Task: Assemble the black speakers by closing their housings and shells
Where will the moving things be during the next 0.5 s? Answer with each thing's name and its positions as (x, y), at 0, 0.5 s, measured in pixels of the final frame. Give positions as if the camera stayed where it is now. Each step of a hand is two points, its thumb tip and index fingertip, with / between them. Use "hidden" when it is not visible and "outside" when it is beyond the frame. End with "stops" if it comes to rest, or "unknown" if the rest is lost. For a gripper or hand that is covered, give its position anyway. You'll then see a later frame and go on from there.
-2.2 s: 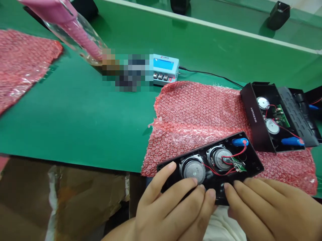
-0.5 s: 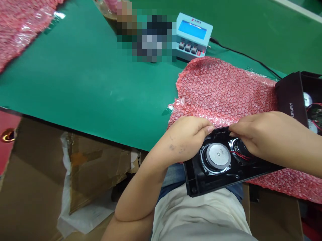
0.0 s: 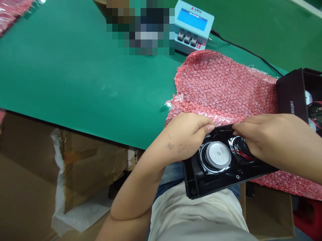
right hand: (250, 137)/(244, 140) (246, 136)/(237, 136)

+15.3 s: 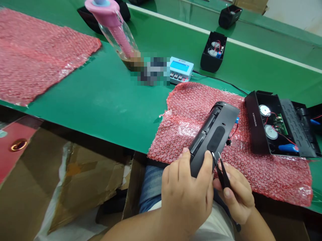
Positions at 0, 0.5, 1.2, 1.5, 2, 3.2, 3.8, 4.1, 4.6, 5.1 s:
black tweezers: (225, 184) (231, 187) (241, 192) (231, 189) (228, 185) hidden (227, 167) (224, 163) (227, 167) (236, 163)
left hand: (206, 175)/(207, 155) (209, 173)/(208, 153) (211, 173)/(208, 154) (210, 176)/(210, 154) (210, 174)/(209, 154) (208, 175)/(211, 153) (212, 175)/(213, 155) (212, 175)/(208, 158) (210, 171)/(202, 149) (219, 172)/(204, 146)

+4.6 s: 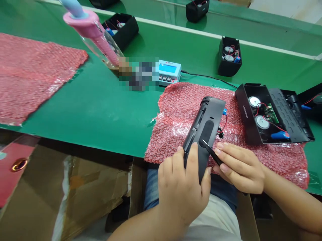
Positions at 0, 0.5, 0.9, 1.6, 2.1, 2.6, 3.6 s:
black tweezers: (219, 161) (227, 156) (219, 150) (220, 149) (218, 146) (218, 145) (238, 147)
left hand: (203, 167)/(193, 147) (210, 166)/(195, 143) (206, 167)/(192, 135) (206, 166)/(192, 135) (206, 166)/(191, 135) (205, 166)/(190, 135) (207, 167)/(205, 148)
right hand: (220, 173)/(221, 173) (230, 164)/(233, 148) (224, 150)/(229, 153) (221, 151)/(230, 164) (219, 145)/(221, 160) (218, 145)/(221, 159) (241, 149)/(233, 158)

